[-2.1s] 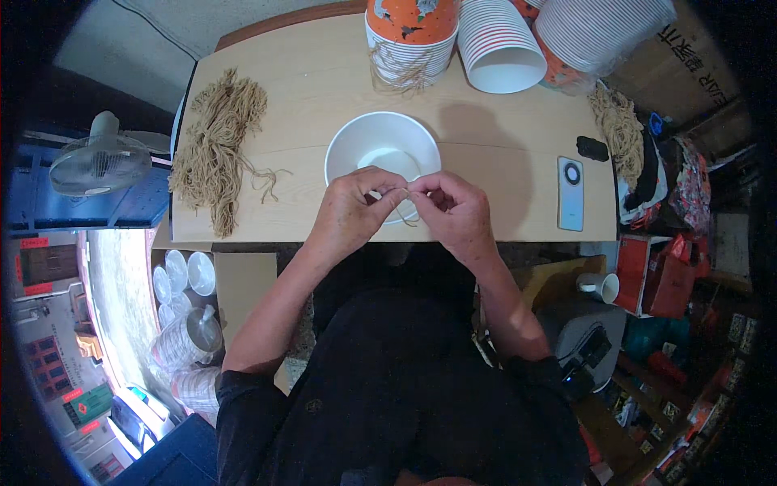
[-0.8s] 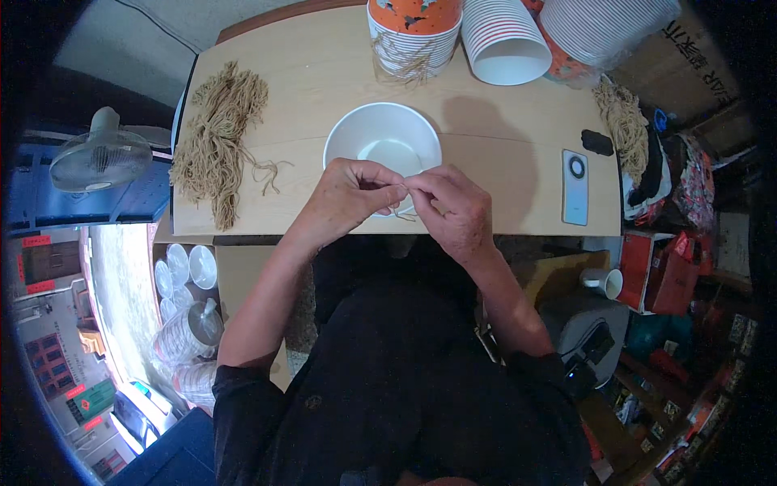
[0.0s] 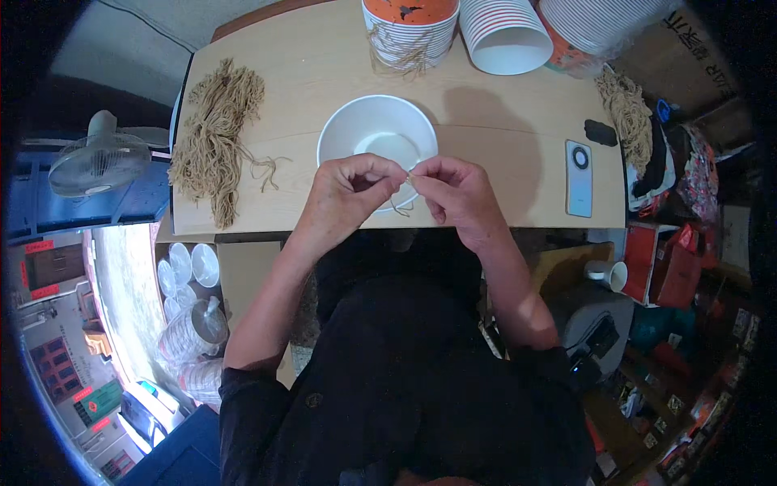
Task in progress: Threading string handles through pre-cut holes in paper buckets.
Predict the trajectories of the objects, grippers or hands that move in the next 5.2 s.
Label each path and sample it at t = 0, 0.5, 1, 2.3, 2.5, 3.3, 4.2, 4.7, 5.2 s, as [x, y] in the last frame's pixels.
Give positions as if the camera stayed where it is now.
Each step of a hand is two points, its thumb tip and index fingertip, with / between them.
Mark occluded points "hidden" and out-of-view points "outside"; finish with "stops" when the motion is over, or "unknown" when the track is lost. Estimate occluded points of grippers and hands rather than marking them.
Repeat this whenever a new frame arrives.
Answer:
left hand: [396, 184]/[400, 177] [396, 188]/[400, 172] [397, 182]/[399, 170] [393, 163]/[398, 169] [389, 163]/[393, 168] [371, 161]/[381, 157] [389, 169]/[394, 166] [393, 179]/[392, 146] [395, 179]/[400, 175]
right hand: [414, 178]/[413, 180] [412, 175]/[408, 176] [413, 174]/[408, 175] [424, 177]/[418, 154] [401, 185]/[398, 158] [404, 179]/[405, 176] [407, 179]/[410, 177] stops

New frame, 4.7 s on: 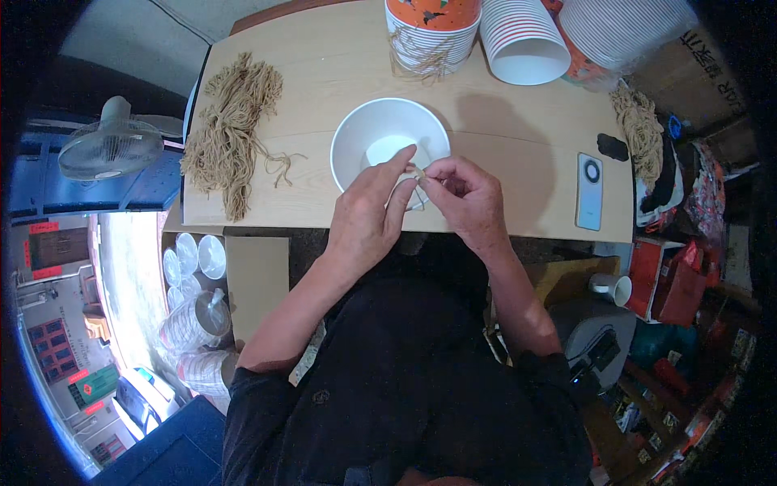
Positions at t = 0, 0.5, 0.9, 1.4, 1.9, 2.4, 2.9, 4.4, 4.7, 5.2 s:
tan twine string: [419, 175] [419, 181] [414, 177] [406, 181] [401, 183] [397, 186] [399, 187] [395, 188] stops
left hand: [410, 182]/[410, 150] [412, 183]/[417, 178] [405, 181]/[405, 177] [398, 186]/[395, 181] [388, 188]/[388, 179] [386, 191]/[384, 184] stops
right hand: [425, 182]/[428, 178] [425, 184]/[427, 176] [423, 186]/[425, 177] [415, 189]/[416, 178] [412, 191]/[411, 181] [410, 189]/[407, 181] [408, 192]/[409, 186] [407, 194]/[407, 189] [408, 191]/[406, 186] [404, 186]/[403, 167]

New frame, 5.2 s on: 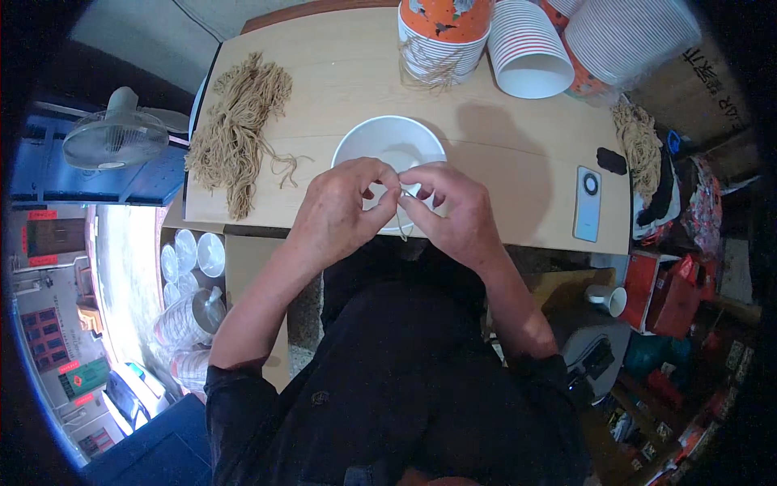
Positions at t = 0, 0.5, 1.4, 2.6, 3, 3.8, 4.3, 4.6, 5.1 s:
white paper bucket: [390, 162] [384, 161] [382, 169] [400, 150] [445, 138] stops
tan twine string: [399, 194] [400, 194] [394, 197] [348, 154] [344, 155] [359, 141] [342, 160] [339, 177] [369, 196]
left hand: [391, 192]/[390, 186] [392, 191]/[391, 187] [388, 190]/[405, 162] [274, 118]/[301, 94] [217, 148]/[252, 120] [293, 130]/[319, 106] [292, 129]/[311, 100] [289, 137]/[305, 108] [356, 208]/[375, 158]
right hand: [412, 191]/[412, 173] [403, 194]/[405, 183] [409, 199]/[410, 196] [437, 201]/[437, 198] [483, 187]/[484, 183] [440, 433]/[420, 431] [343, 214]/[358, 189] [352, 201]/[361, 194] [385, 206]/[383, 200]

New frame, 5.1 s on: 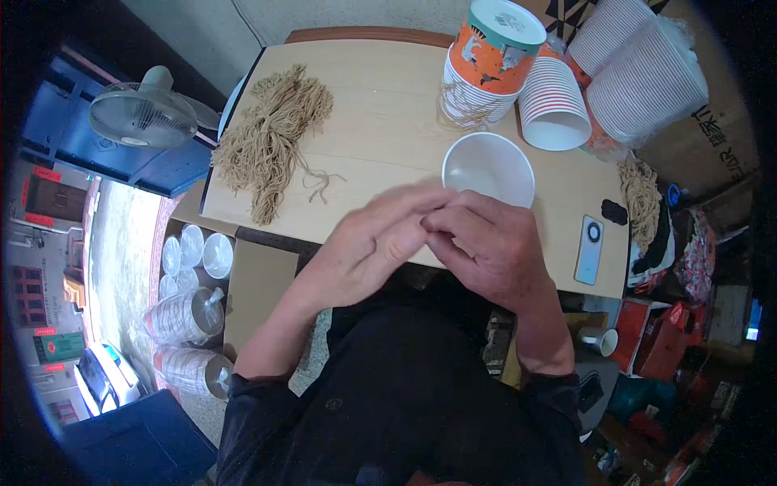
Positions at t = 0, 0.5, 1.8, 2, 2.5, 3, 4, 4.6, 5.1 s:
tan twine string: [425, 219] [428, 217] [428, 215] [430, 215] [428, 198] [426, 194] [424, 187] [490, 210] [481, 212]
left hand: [419, 227]/[433, 187] [409, 223]/[414, 215] [412, 219]/[416, 215] [413, 221]/[416, 215] [407, 207]/[410, 204] [409, 188]/[424, 181] [413, 181]/[418, 171] [450, 159]/[443, 150] [443, 141]/[440, 143]
right hand: [434, 230]/[437, 224] [449, 217]/[455, 211] [435, 214]/[449, 211] [442, 210]/[456, 214] [488, 185]/[476, 204] [428, 187]/[425, 170] [431, 201]/[432, 194] [487, 158]/[490, 160] [478, 146]/[483, 148]

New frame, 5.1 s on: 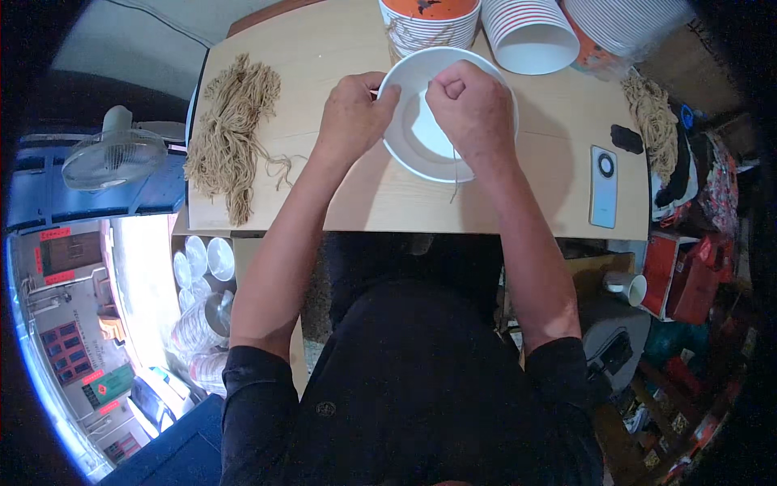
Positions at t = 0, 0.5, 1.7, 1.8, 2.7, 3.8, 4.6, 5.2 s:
white paper bucket: [446, 117] [435, 103] [434, 106] [434, 105] [437, 116] [435, 163] [433, 165] [426, 166]
tan twine string: [455, 164] [443, 152] [446, 158] [446, 159] [446, 162] hidden hidden [398, 143]
left hand: [394, 89]/[394, 92] [375, 54]/[367, 59] [377, 54]/[366, 56] [378, 55]/[368, 57] [374, 84]/[375, 83] [360, 147]/[365, 142] [378, 129]/[395, 114] [362, 134]/[376, 109]
right hand: [433, 86]/[442, 86] [427, 56]/[434, 59] unknown

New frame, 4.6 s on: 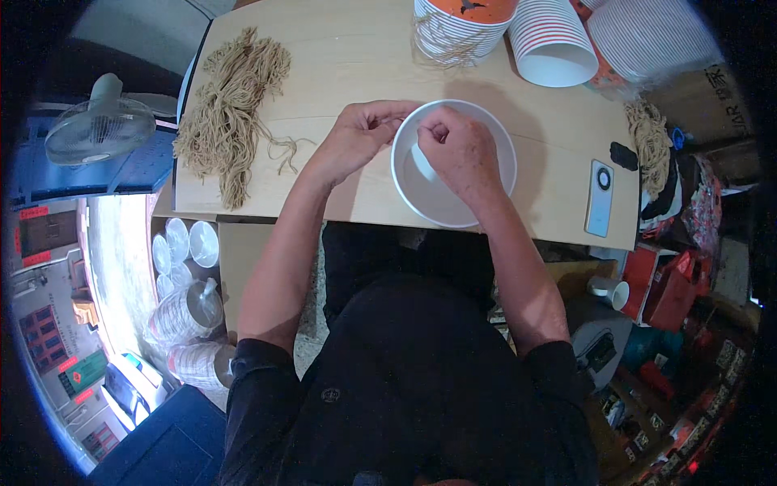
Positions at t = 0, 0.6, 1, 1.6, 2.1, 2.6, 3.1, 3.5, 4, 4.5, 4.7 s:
tan twine string: hidden [431, 139] [423, 145] [423, 143] [452, 203] [446, 203] [446, 200] [445, 199] [442, 194] [438, 183] [442, 185]
left hand: [404, 122]/[421, 109] [398, 125]/[415, 102] [413, 156]/[421, 132] [410, 148]/[411, 139] [404, 154]/[399, 128] [400, 161]/[399, 137] [401, 159]/[400, 137] [404, 160]/[401, 137] [403, 160]/[400, 136] [404, 160]/[402, 134] [401, 144]/[396, 110]
right hand: [425, 131]/[431, 134] [437, 144]/[442, 138] [439, 152]/[441, 146] [434, 153]/[438, 144] [431, 129]/[435, 130] [427, 133]/[432, 133] [426, 130]/[432, 132] [424, 130]/[429, 133] [424, 131]/[429, 133] [423, 125]/[426, 127] [431, 127]/[432, 128]

